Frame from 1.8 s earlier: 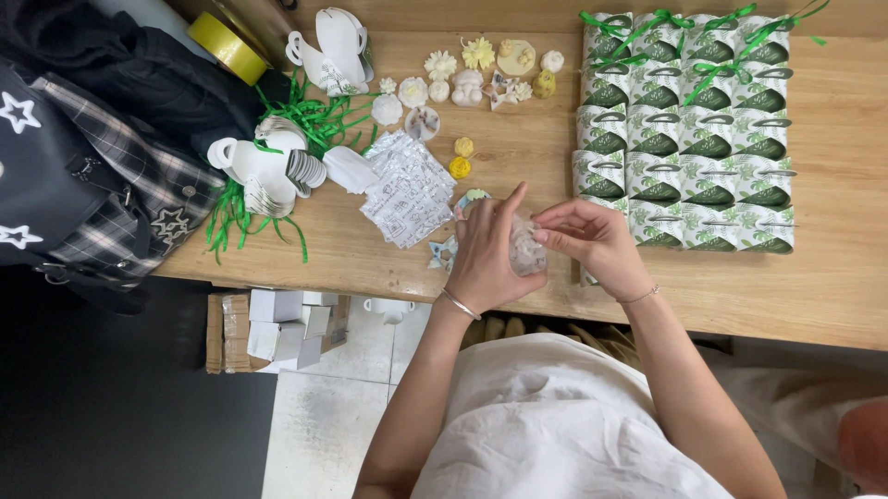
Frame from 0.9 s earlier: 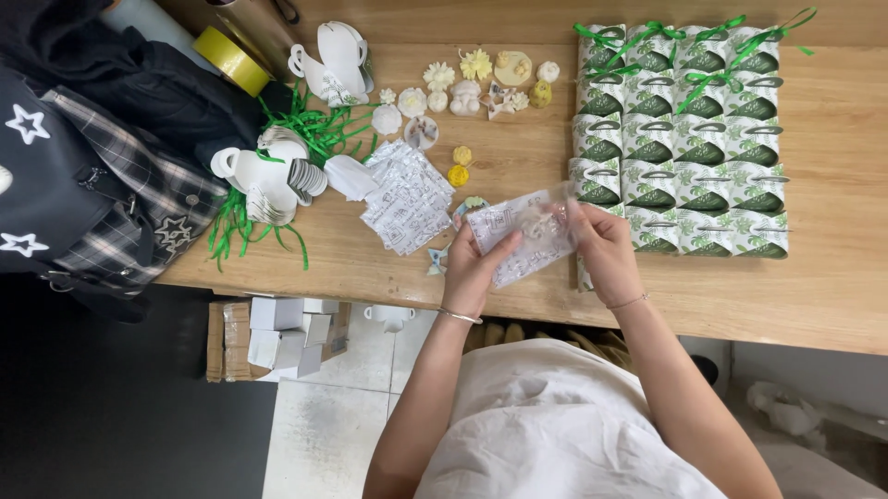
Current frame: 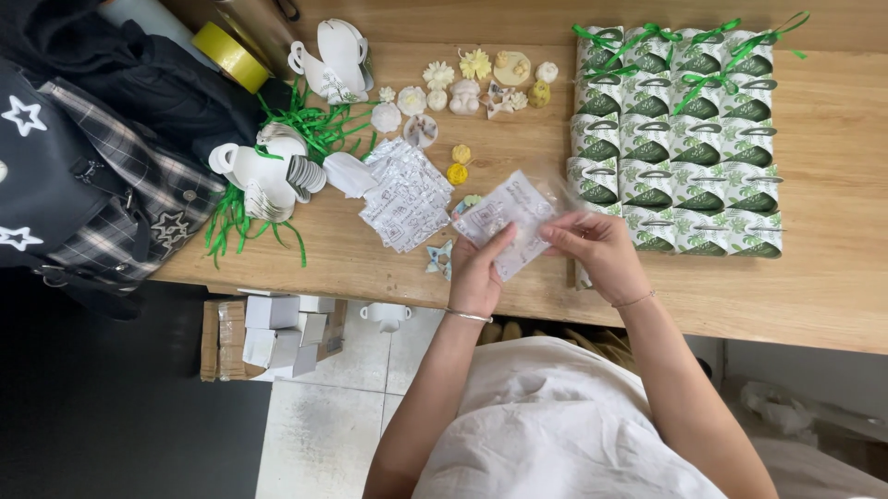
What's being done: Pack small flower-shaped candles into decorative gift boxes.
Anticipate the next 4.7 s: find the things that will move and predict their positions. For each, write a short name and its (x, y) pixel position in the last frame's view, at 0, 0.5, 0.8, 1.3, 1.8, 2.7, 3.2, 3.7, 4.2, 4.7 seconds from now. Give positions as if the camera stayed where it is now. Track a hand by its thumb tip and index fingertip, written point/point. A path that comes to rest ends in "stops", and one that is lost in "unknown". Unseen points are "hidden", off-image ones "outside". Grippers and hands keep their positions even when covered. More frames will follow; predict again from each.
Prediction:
clear plastic bag with candle and printed card: (511, 225) (529, 240) (530, 240) (533, 247) (537, 251) (549, 265) (505, 280) (520, 259) (545, 252) (549, 250)
fold-up green and white leaf-print gift box: hidden hidden hidden hidden hidden hidden hidden hidden (279, 165) (377, 182)
left hand: (509, 231)/(499, 207) (510, 229)/(504, 237) (510, 229)/(498, 236) (550, 278)/(502, 194) (546, 281)/(529, 223) (524, 288)/(526, 262) (512, 298)/(490, 274) (334, 185)/(298, 170) (276, 173)/(280, 177) (380, 207)/(373, 194)
right hand: (547, 240)/(542, 232) (568, 232)/(578, 197) (578, 230)/(577, 200) (571, 226)/(566, 223) (576, 226)/(582, 211) (573, 239)/(568, 231) (513, 305)/(502, 248) (528, 283)/(526, 249) (551, 267)/(554, 241) (555, 266)/(558, 241)

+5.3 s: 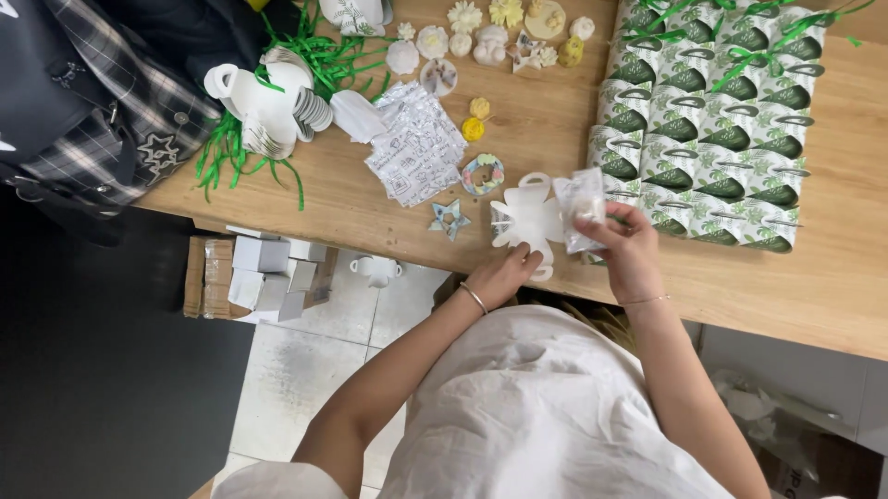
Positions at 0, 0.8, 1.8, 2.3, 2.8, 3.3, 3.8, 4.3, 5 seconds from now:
clear plastic bag with candle and printed card: (581, 208) (526, 219) (524, 217) (526, 230) (521, 233) hidden hidden hidden hidden
left hand: (524, 270)/(533, 262) (511, 231)/(509, 221) (531, 231)/(511, 197) (520, 227)/(493, 201) (516, 233)/(492, 197) (520, 239)/(495, 196) (534, 257)/(497, 180) (505, 219)/(513, 195) (531, 229)/(528, 220)
right hand: (591, 223)/(604, 206) (521, 236)/(534, 219) (526, 234)/(539, 211) (559, 245)/(566, 222) (557, 241)/(578, 209) (521, 237)/(533, 228) (530, 237)/(535, 229) (539, 233)/(537, 227) (543, 235)/(548, 222)

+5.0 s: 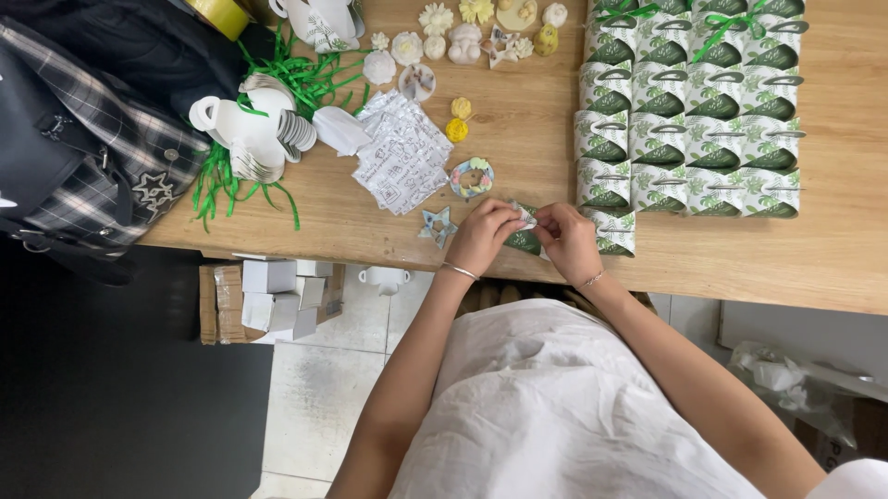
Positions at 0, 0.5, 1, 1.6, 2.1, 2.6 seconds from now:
left hand: (522, 224)/(518, 216) (525, 234)/(522, 217) (526, 234)/(520, 220) (523, 228)/(521, 221) (525, 241)/(516, 217) (507, 254)/(499, 231)
right hand: (535, 229)/(539, 215) (544, 234)/(537, 216) (558, 250)/(558, 220) (537, 236)/(539, 213) (526, 235)/(527, 228) (516, 235)/(514, 231)

